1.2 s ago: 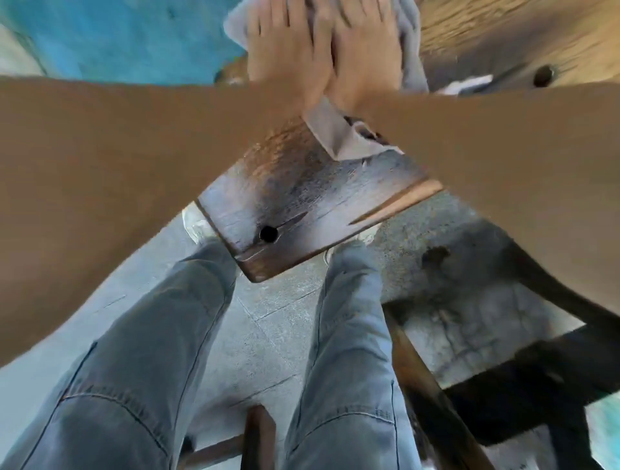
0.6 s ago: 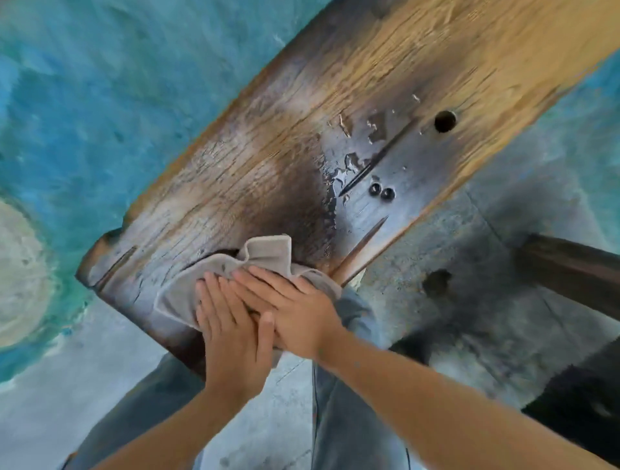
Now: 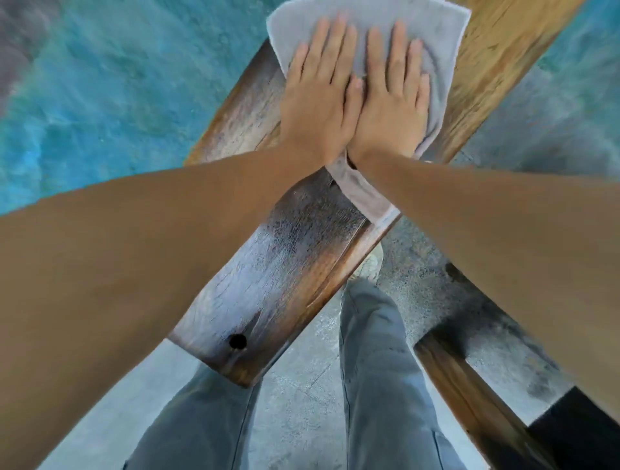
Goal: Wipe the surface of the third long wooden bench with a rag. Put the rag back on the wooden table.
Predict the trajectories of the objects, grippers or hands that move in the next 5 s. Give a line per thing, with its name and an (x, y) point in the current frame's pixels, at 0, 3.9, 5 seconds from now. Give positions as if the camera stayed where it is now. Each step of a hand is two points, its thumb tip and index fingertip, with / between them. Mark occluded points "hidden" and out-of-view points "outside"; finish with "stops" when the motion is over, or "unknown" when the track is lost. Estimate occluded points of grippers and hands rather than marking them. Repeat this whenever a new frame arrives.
grey cloth rag: (368, 82) hidden outside

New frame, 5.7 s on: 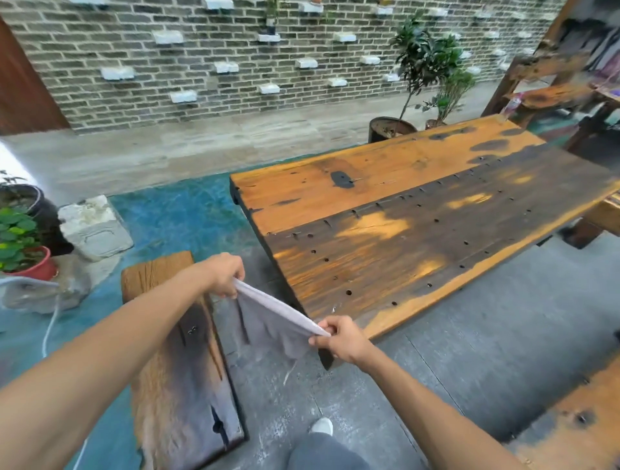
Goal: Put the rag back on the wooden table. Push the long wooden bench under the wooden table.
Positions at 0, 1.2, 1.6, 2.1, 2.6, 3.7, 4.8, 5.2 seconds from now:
grey cloth rag: (274, 320) (317, 267) stops
left hand: (227, 297)/(228, 292) (340, 239)/(355, 219) (409, 272)/(423, 247) outside outside unknown
right hand: (311, 346)/(317, 338) (388, 270)/(389, 276) (470, 319)/(494, 338) outside unknown

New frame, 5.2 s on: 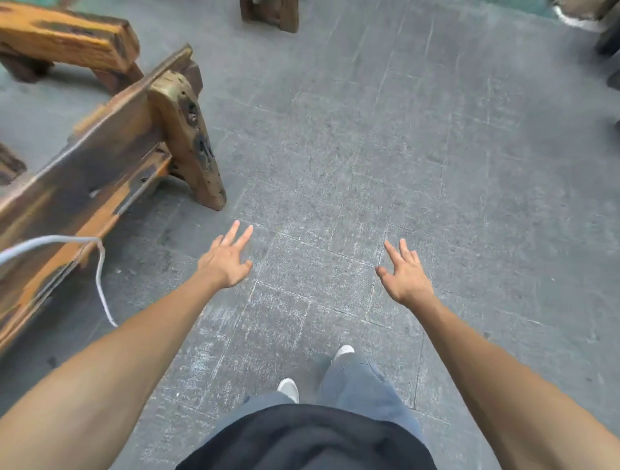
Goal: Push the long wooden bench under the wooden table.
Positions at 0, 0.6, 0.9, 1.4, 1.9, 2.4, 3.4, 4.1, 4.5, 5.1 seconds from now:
long wooden bench with backrest: (82, 189) (82, 189) (82, 189) (82, 189) (82, 171) (86, 180) (43, 183) (30, 190) (101, 129) (101, 129)
left hand: (249, 261)/(251, 226) (228, 172)/(210, 148) (197, 143)/(174, 124) (123, 80)/(101, 75) (136, 77)/(129, 91) (130, 75)/(117, 70) (97, 55)/(74, 54) (102, 34)/(76, 38) outside outside
right hand: (379, 266)/(388, 242) (310, 138)/(300, 123) (257, 107)/(240, 95) (167, 36)/(157, 34) (162, 61)/(175, 66) (160, 56)/(173, 63) (120, 32)/(131, 40) (112, 8)/(104, 12) outside outside

